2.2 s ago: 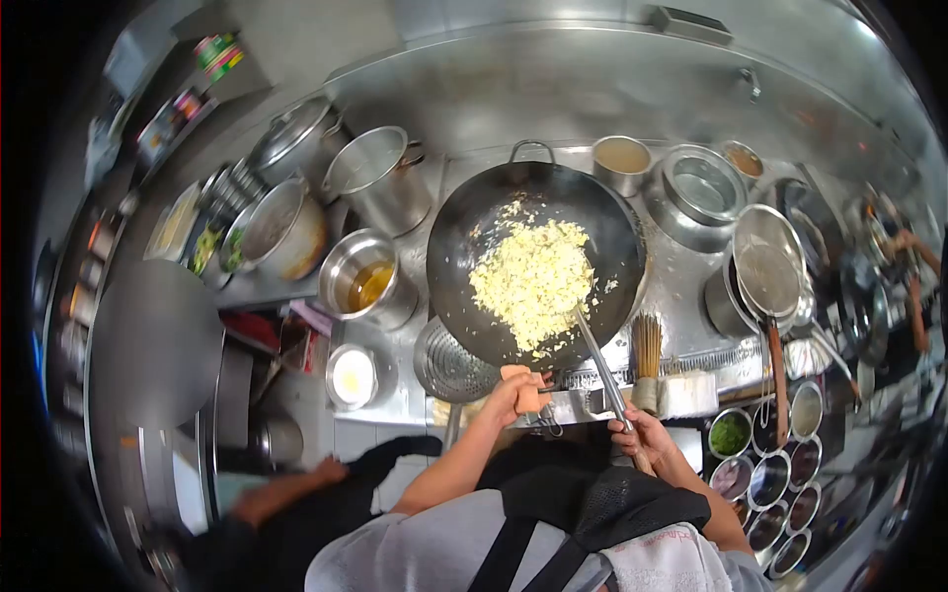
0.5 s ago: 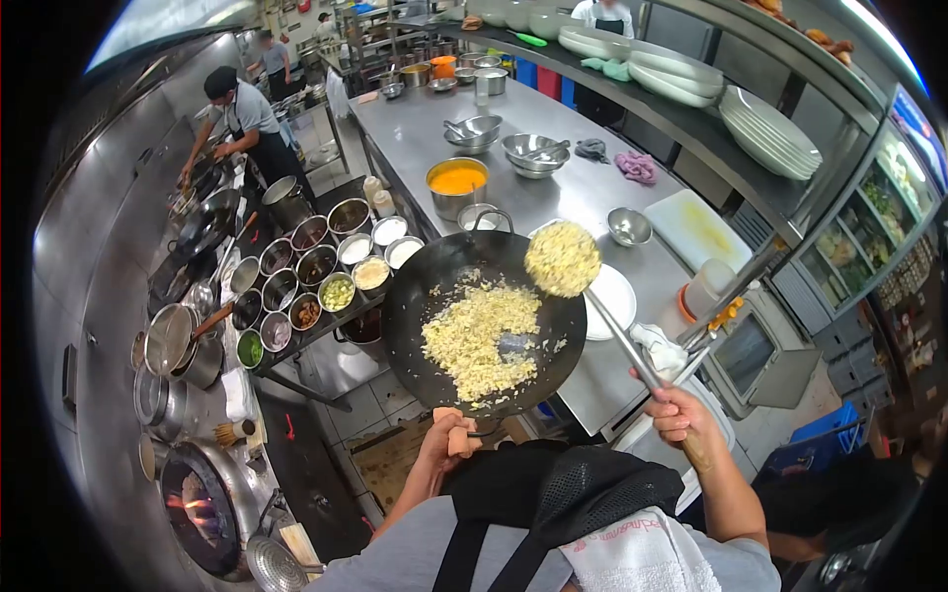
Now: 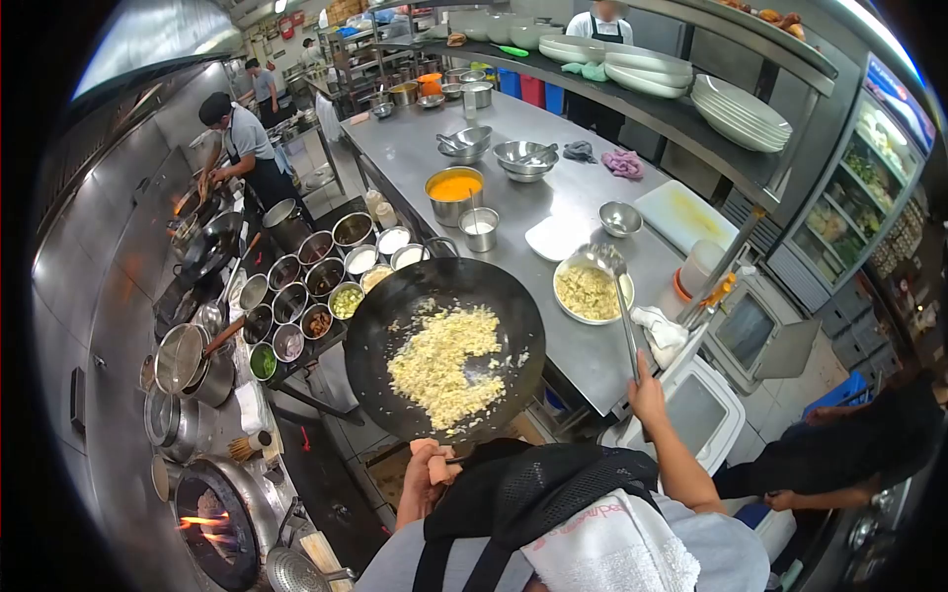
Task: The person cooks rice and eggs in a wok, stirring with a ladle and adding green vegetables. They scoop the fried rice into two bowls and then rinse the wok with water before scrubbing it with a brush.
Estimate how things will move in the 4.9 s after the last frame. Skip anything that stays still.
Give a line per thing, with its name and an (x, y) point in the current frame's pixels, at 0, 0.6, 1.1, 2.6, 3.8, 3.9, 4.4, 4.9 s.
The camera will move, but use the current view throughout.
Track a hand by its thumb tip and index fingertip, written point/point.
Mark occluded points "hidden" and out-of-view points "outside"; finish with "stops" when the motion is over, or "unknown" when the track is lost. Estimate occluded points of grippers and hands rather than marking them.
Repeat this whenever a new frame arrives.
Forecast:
black wok: (444, 349) (411, 349) (392, 405) (464, 378) (425, 386) (433, 379) (445, 379) (417, 379)
metal ladle with wooden handle: (627, 318) (487, 411) (513, 419) (582, 321) (584, 265) (546, 307) (564, 378) (521, 413)
small orange cloth: (436, 462) (414, 429) (389, 499) (466, 480) (447, 497) (446, 490) (441, 497) (410, 506)
left hand: (439, 445)/(442, 445) (403, 425)/(405, 437) (393, 485)/(395, 483) (468, 466)/(475, 464) (445, 480)/(446, 478) (444, 475)/(445, 473) (438, 461)/(438, 461) (414, 491)/(409, 481)
right hand: (635, 380)/(645, 347) (527, 484)/(532, 449) (548, 492)/(556, 449) (623, 342)/(619, 353) (605, 336)/(607, 309) (598, 387)/(593, 357) (596, 453)/(594, 408) (561, 455)/(557, 427)

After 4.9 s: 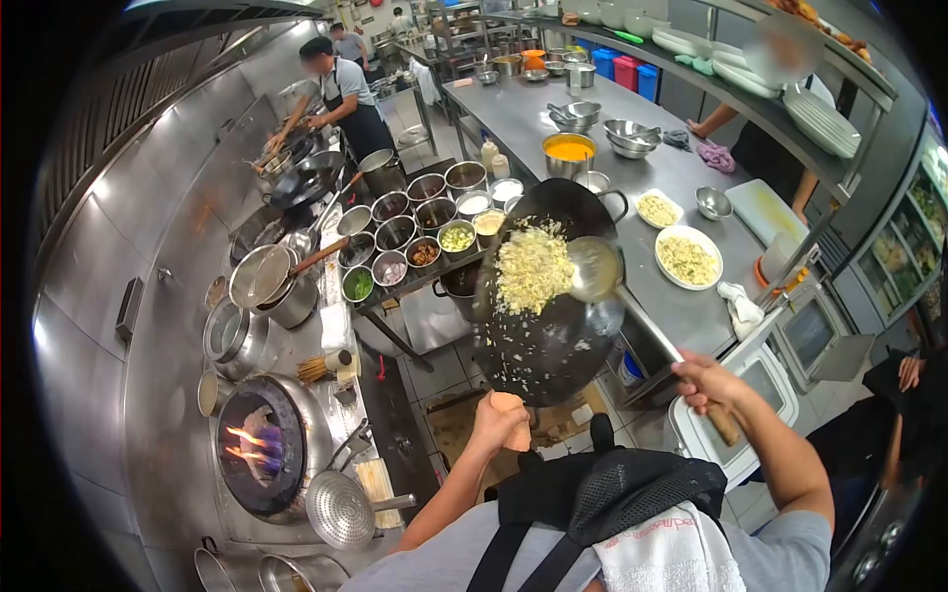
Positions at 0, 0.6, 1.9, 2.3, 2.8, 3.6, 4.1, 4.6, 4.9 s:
black wok: (548, 293) (571, 312) (581, 292) (574, 278) (553, 303) (534, 294) (501, 248) (523, 359) (509, 362)
metal ladle with wooden handle: (647, 326) (655, 330) (706, 278) (657, 295) (626, 311) (646, 253) (606, 270) (649, 280) (711, 214)
small orange cloth: (512, 420) (545, 409) (552, 395) (557, 372) (534, 402) (528, 407) (495, 393) (522, 448) (527, 451)
left hand: (522, 404)/(517, 395) (553, 394)/(552, 392) (560, 380)/(561, 375) (560, 358)/(559, 356) (540, 386)/(541, 383) (531, 385)/(533, 381) (504, 376)/(492, 365) (520, 427)/(517, 425) (521, 429)/(520, 430)
right hand: (680, 366)/(673, 346) (701, 360)/(697, 369) (713, 363)/(718, 340) (682, 349)/(682, 322) (669, 360)/(662, 330) (684, 325)/(677, 293) (653, 318)/(644, 291) (692, 310)/(680, 308) (720, 239)/(715, 230)

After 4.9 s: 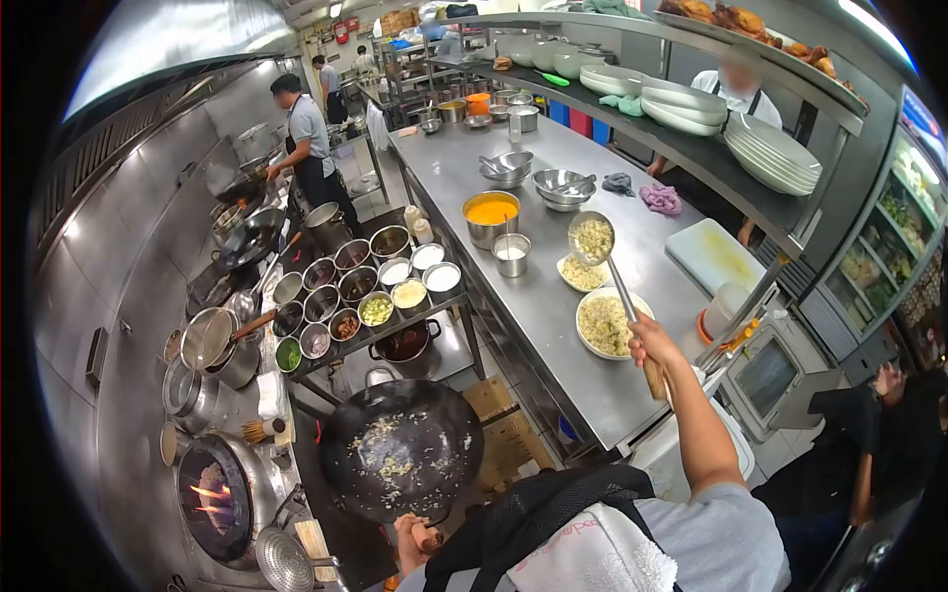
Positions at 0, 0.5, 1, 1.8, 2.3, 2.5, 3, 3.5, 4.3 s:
black wok: (401, 451) (393, 443) (416, 409) (375, 431) (324, 479) (314, 476) (305, 449) (315, 440) (287, 451)
metal ladle with wooden handle: (621, 292) (623, 290) (553, 329) (450, 434) (389, 463) (372, 464) (367, 442) (372, 436) (318, 444)
small orange cloth: (421, 534) (436, 527) (455, 500) (454, 526) (412, 555) (395, 552) (382, 536) (388, 527) (335, 527)
left hand: (414, 514)/(415, 514) (426, 509)/(427, 509) (454, 482)/(453, 481) (441, 505)/(450, 500) (394, 539)/(401, 532) (375, 539)/(377, 536) (354, 518)/(363, 510) (363, 505)/(379, 503) (316, 513)/(317, 513)
right hand: (628, 323)/(628, 307) (635, 328)/(639, 303) (600, 363)/(588, 352) (618, 313)/(611, 308) (625, 305)/(621, 307) (592, 291)/(581, 292) (674, 332)/(677, 316) (627, 398)/(624, 377) (641, 317)/(642, 300)

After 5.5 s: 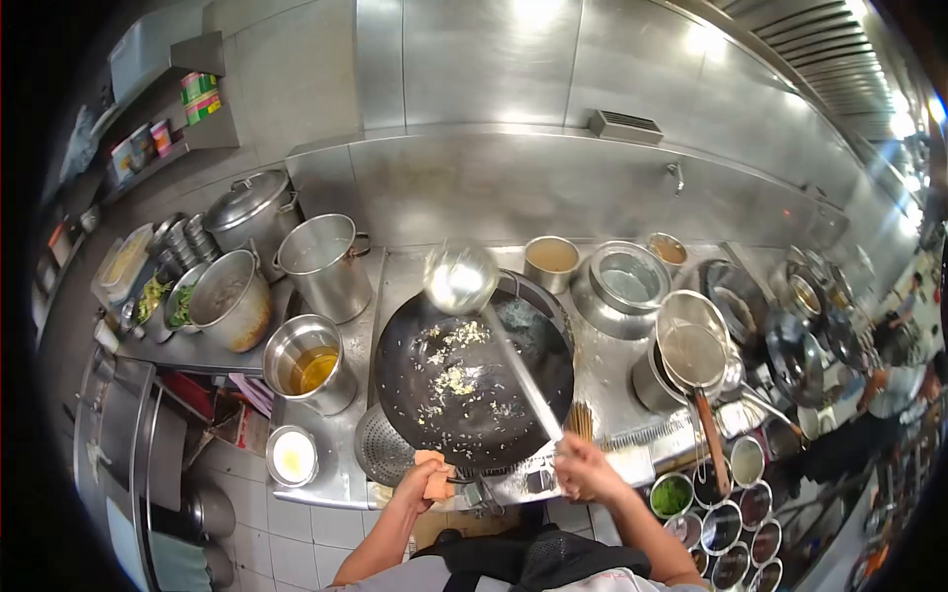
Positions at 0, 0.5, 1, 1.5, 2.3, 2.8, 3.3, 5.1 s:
black wok: (476, 374) (488, 339) stops
metal ladle with wooden handle: (514, 363) (581, 270) (592, 273) (648, 291) (676, 285) (639, 254) (652, 291) (646, 293)
small orange cloth: (434, 475) (482, 425) (459, 526) outside outside outside (429, 514) (511, 442)
left hand: (444, 464)/(449, 460) (483, 412)/(483, 410) (488, 561)/(484, 561) (462, 575)/(459, 575) (435, 586)/(431, 583) outside (449, 509)/(420, 490) (521, 446)/(509, 433)
right hand: (556, 459)/(550, 437) (587, 284)/(590, 287) (608, 311)/(609, 307) (652, 298)/(647, 299) (669, 326)/(670, 325) (643, 262)/(646, 266) (661, 297)/(654, 300) (657, 289)/(646, 291)

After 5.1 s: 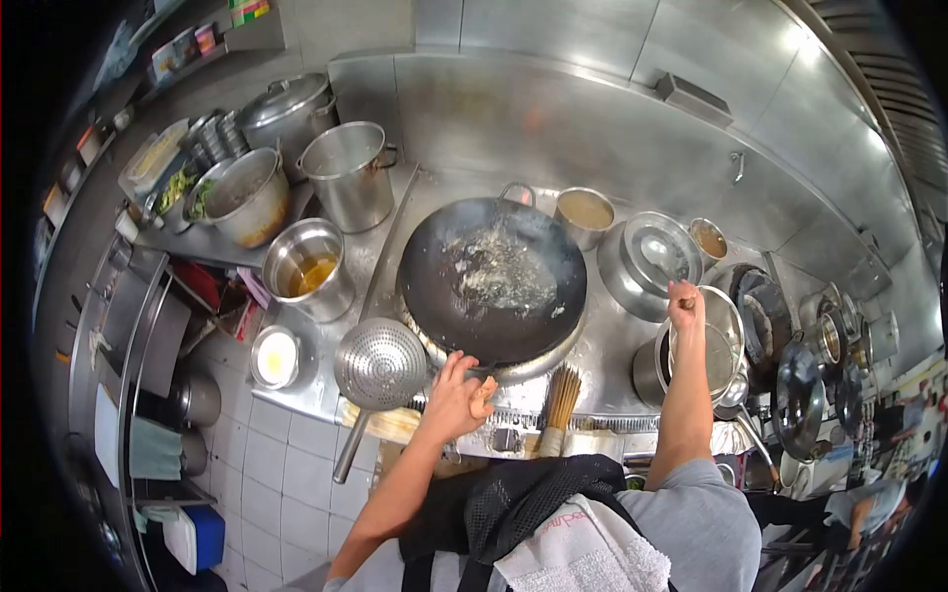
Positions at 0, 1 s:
metal ladle with wooden handle: (671, 278) (583, 441)
small orange cloth: (480, 397) (462, 406)
left hand: (488, 403)/(480, 386) (468, 413)/(464, 394)
right hand: (684, 277)/(672, 276) (582, 514)/(579, 497)

